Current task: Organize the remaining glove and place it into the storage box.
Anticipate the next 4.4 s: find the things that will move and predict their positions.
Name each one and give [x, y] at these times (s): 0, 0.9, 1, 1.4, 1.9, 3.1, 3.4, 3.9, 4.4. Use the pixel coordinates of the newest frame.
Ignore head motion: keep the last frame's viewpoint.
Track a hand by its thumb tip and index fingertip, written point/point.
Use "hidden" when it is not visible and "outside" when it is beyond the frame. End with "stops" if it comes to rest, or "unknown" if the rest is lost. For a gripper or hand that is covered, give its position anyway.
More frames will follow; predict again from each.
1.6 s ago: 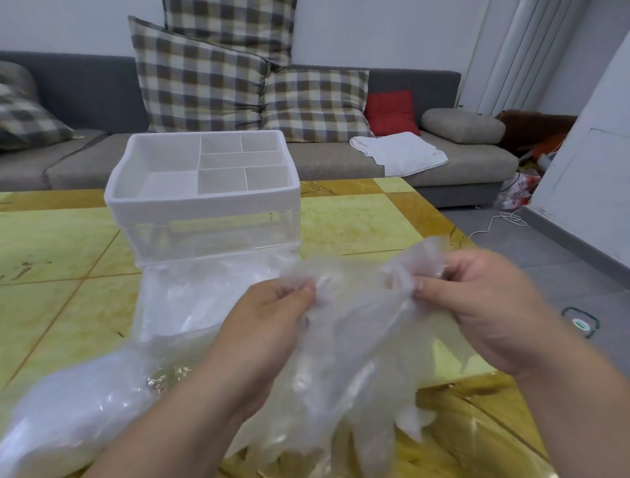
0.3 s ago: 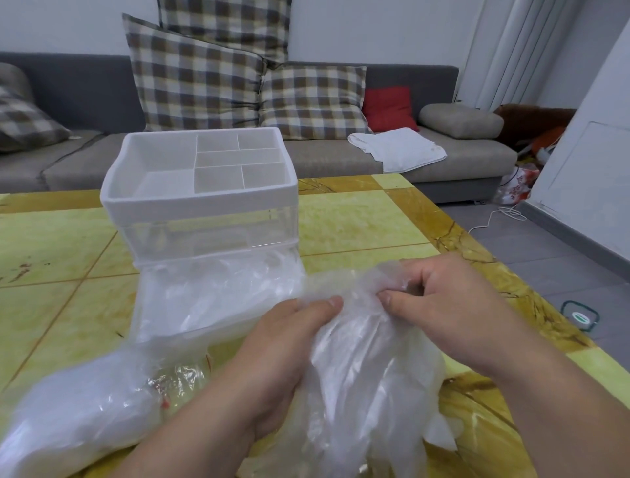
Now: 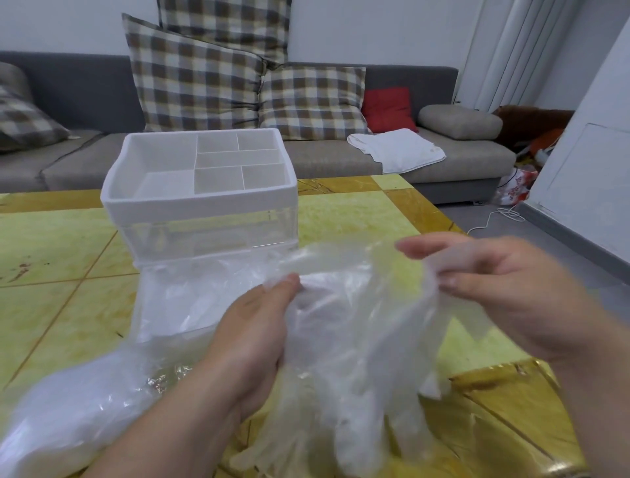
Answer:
stack of clear plastic gloves: [359, 345] [393, 354] [368, 344] [351, 345] [341, 353] [318, 326] [314, 303] [289, 346] [220, 240]
left hand: [298, 275]/[309, 283] [295, 248]/[314, 291] [299, 264]/[319, 279] [297, 274]/[306, 276] [312, 263]/[334, 294] [275, 258]/[287, 268] [256, 294]/[260, 248] [258, 325]/[241, 327] [194, 253]/[189, 252]
right hand: [426, 290]/[415, 280] [455, 275]/[446, 286] [401, 294]/[415, 301] [385, 266]/[374, 275] [377, 276]/[383, 294] [362, 318]/[339, 289] [352, 295]/[342, 272] [313, 330]/[302, 297] [228, 259]/[225, 255]

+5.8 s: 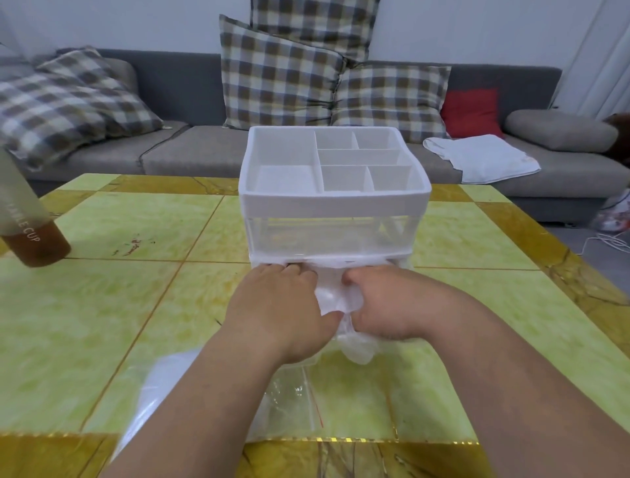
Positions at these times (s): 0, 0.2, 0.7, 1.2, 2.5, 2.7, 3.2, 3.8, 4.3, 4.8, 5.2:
stack of clear plastic gloves: [335, 299] [335, 297] [349, 288] [351, 295] [343, 294] [344, 293] [333, 303] hidden hidden hidden hidden
clear zip bag with red writing: [172, 384] [172, 384] [172, 384] [172, 384] [172, 384] [172, 384] [172, 384] outside [447, 474] [447, 463] [447, 456]
crumpled bundle of plastic gloves: [165, 384] [165, 384] [165, 384] [165, 384] [165, 384] [165, 384] [165, 384] outside [456, 461] [464, 459] [470, 457]
left hand: [343, 306]/[314, 275] [337, 296]/[315, 283] [356, 290]/[318, 323] [314, 291]/[302, 313] [320, 333]/[324, 316] [310, 329]/[310, 331] [207, 396]/[219, 309] outside/[327, 428] outside/[402, 397] outside/[411, 383] outside/[415, 387]
right hand: [340, 318]/[341, 294] [342, 307]/[338, 282] [373, 271]/[354, 263] [384, 343]/[392, 347] [365, 294]/[358, 290] [368, 302]/[385, 312] [363, 369]/[345, 387] [405, 461]/[402, 458] [435, 460]/[458, 473] [463, 412]/[465, 435] [460, 409]/[441, 397]

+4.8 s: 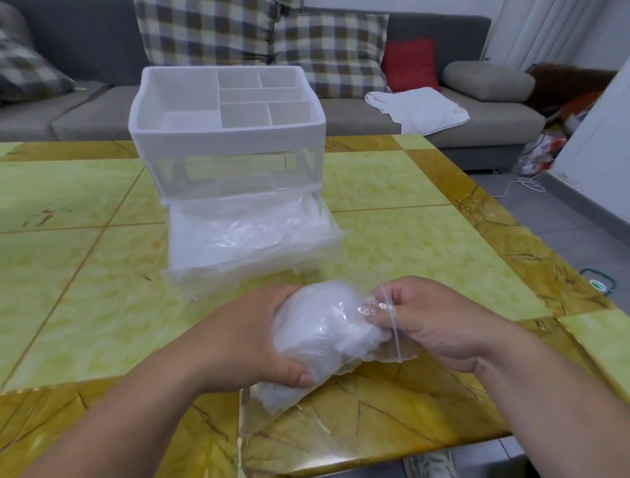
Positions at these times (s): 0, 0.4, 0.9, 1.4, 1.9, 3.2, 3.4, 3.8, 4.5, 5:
clear zip bag with red writing: [323, 340] [324, 335] [335, 332] [285, 334] [283, 316] [220, 336] stops
crumpled bundle of plastic gloves: [323, 327] [326, 324] [338, 325] [370, 297] [380, 305] [429, 299] [440, 305] [423, 293] [421, 302] [417, 284]
left hand: [315, 388]/[319, 298] [321, 383]/[321, 300] [323, 386]/[326, 276] [266, 355]/[237, 335] [304, 338]/[280, 297] [430, 308]/[396, 262] [450, 334]/[434, 248] [416, 301]/[433, 244] [406, 305]/[382, 272] [402, 296]/[399, 291]
right hand: [357, 313]/[357, 329] [350, 307]/[343, 305] [341, 322]/[338, 321] [402, 297]/[390, 281] [410, 303]/[400, 298] [425, 287]/[406, 296] [419, 304]/[409, 310] [407, 277]/[402, 299] [464, 238]/[440, 260] [440, 285]/[430, 236]

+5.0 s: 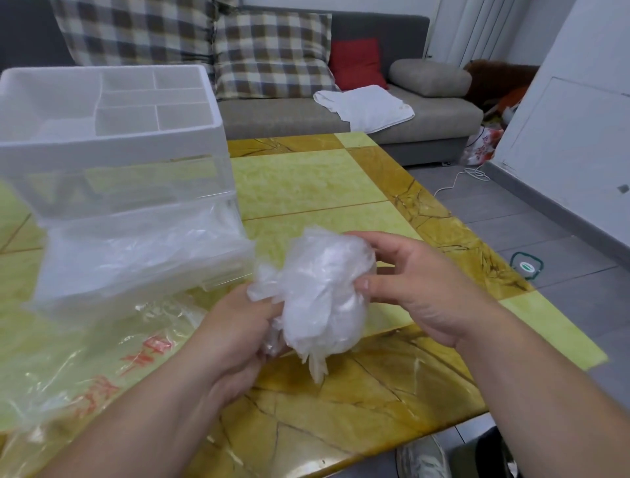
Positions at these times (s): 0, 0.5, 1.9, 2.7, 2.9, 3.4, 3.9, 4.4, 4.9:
crumpled bundle of plastic gloves: [320, 294] [327, 295] [320, 294] [311, 306] [308, 301] [289, 331] stops
single clear plastic glove: hidden hidden hidden [385, 280] [389, 263] [343, 271] [316, 274] [309, 253] [302, 274]
left hand: [313, 306]/[313, 300] [297, 253]/[306, 265] [297, 290]/[266, 266] [296, 316]/[289, 276] [269, 316]/[289, 274] [299, 232]/[315, 253] [259, 253]/[269, 264] [236, 244]/[245, 254] [272, 249]/[273, 261]
right hand: [353, 290]/[339, 239] [348, 284]/[342, 275] [345, 266]/[339, 278] [387, 290]/[381, 282] [402, 274]/[392, 259] [346, 259]/[322, 258] [357, 205]/[320, 244] [373, 264]/[372, 242] [307, 265]/[322, 225]

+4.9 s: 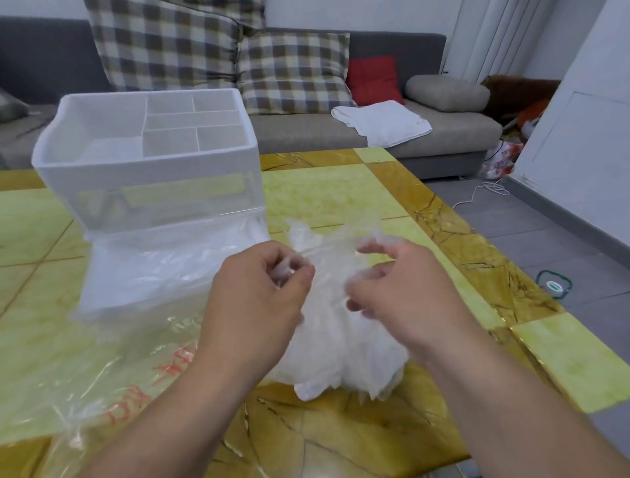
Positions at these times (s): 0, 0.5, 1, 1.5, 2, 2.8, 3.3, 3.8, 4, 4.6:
single clear plastic glove: [333, 291] [330, 298] [338, 304] [349, 323] [340, 337] [339, 329] [330, 316] [265, 337] [270, 338] [286, 368]
left hand: [304, 265]/[306, 278] [304, 267]/[299, 276] [303, 271]/[302, 281] [314, 259]/[301, 270] [323, 283]/[304, 257] [288, 252]/[301, 274] [302, 272]/[312, 287] [246, 274]/[246, 303] [249, 278]/[250, 305] [293, 292]/[289, 320]
right hand: [338, 282]/[351, 243] [322, 248]/[353, 229] [383, 285]/[366, 259] [448, 237]/[411, 181] [346, 256]/[355, 263] [364, 245]/[358, 259] [360, 253]/[354, 254] [357, 325]/[376, 292] [396, 317]/[382, 312] [326, 286]/[372, 245]

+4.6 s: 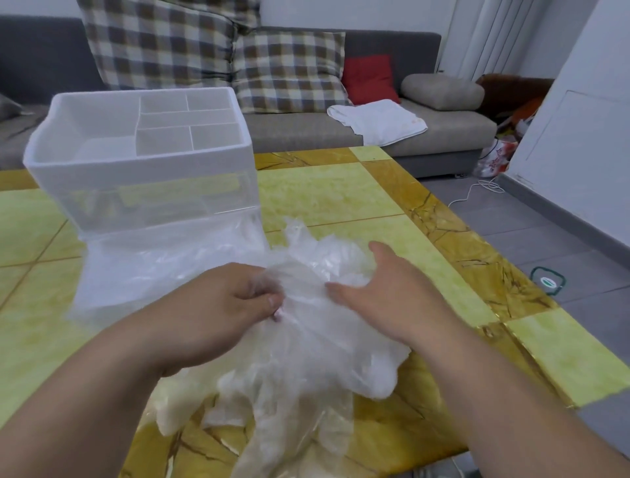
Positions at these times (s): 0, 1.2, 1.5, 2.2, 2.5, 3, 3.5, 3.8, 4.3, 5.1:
single clear plastic glove: [281, 365] [308, 394] [304, 396] [312, 286] [262, 329] [267, 336] [265, 326] [254, 349] [257, 351] [266, 355]
translucent white plastic glove: hidden [400, 328] [412, 333] [465, 273] [336, 291] [335, 283] [339, 267] [321, 291] [313, 294] [310, 294]
left hand: [287, 289]/[283, 317] [311, 325]/[306, 347] [310, 327]/[302, 349] [269, 250]/[282, 257] [273, 260]/[282, 254] [284, 262]/[281, 250] [275, 238]/[276, 250] [267, 265]/[277, 248] [259, 258]/[276, 252] [274, 233]/[276, 252]
right hand: [320, 283]/[366, 242] [389, 303]/[385, 286] [409, 291]/[409, 293] [428, 213]/[403, 222] [353, 261]/[345, 252] [365, 258]/[357, 248] [369, 240]/[362, 225] [338, 264]/[345, 249] [336, 280]/[334, 272] [335, 280]/[336, 280]

